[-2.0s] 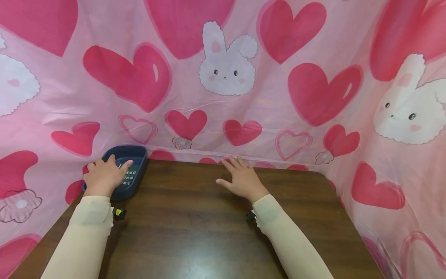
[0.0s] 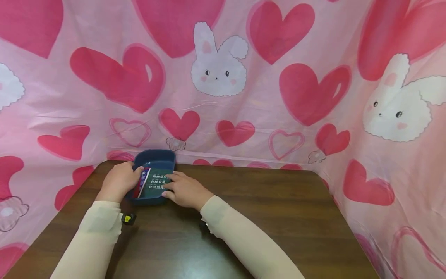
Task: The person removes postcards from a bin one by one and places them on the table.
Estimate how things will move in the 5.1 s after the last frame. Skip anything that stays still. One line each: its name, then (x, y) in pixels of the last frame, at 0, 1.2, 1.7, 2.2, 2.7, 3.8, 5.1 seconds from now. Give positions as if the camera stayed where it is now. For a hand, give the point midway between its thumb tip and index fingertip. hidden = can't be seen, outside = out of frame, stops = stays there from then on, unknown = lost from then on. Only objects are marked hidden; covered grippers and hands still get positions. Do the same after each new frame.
dark blue plastic bin: (151, 177) (209, 180) (212, 179) (212, 179) (209, 180) stops
green postcard: (157, 182) (157, 182) (157, 182) (157, 182) (216, 186) (209, 186) (207, 185)
left hand: (133, 168) (189, 178) (193, 175) (195, 180) (196, 187) stops
right hand: (160, 193) (224, 177) (230, 178) (229, 175) (216, 171) (208, 178) (213, 184)

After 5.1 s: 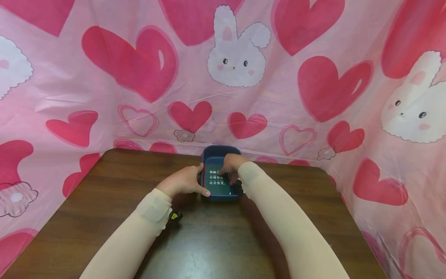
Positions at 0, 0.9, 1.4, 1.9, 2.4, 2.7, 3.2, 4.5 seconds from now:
green postcard: (217, 178) (218, 177) (219, 172) (244, 159) (260, 164) (256, 174) (255, 180) (254, 180)
left hand: (206, 180) (207, 181) (208, 181) (207, 181) (207, 181) (207, 182) (207, 182) (200, 172)
right hand: (222, 177) (224, 176) (221, 159) (251, 150) (267, 159) (263, 168) (261, 176) (262, 174)

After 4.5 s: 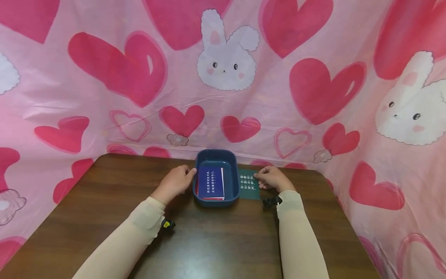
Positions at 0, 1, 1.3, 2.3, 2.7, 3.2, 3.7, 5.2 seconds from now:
blue postcard: (210, 182) (210, 182) (209, 185) (208, 181) (207, 178) (210, 171) (228, 164) (251, 183)
right hand: (257, 177) (221, 166) (217, 175) (216, 178) (215, 172) (219, 166) (237, 157) (261, 180)

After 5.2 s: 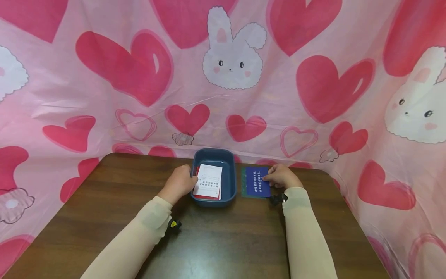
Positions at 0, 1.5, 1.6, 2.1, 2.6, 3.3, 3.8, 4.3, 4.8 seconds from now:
white postcard: (208, 181) (208, 181) (208, 181) (208, 181) (207, 182) (206, 181) (205, 178) (213, 166) (249, 163)
right hand: (267, 180) (262, 172) (259, 169) (229, 159) (211, 172) (212, 174) (211, 168) (219, 157) (254, 154)

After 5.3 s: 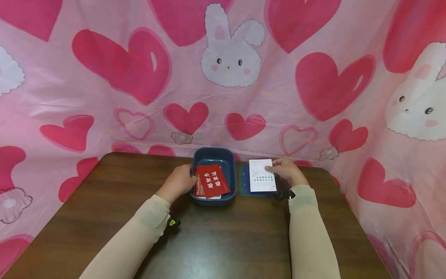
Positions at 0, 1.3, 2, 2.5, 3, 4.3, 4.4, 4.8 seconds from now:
white postcard: (262, 175) (258, 181) (255, 183) stops
red postcard with large characters: (213, 181) (213, 181) (213, 181) (213, 181) (212, 180) (216, 171) (220, 169) (247, 163)
right hand: (267, 169) (267, 176) (253, 161) (221, 159) (211, 167) (219, 159) (224, 156) (253, 150)

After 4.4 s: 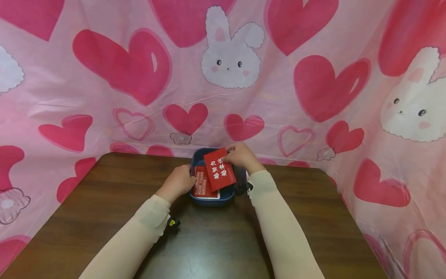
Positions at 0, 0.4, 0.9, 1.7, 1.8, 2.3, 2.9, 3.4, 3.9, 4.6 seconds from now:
red postcard with large characters: (220, 169) (247, 164) (264, 169) (261, 181) stops
right hand: (223, 156) (252, 151) (269, 160) (268, 174) (268, 174) (268, 176) (261, 167) (233, 159) (210, 166) (209, 176)

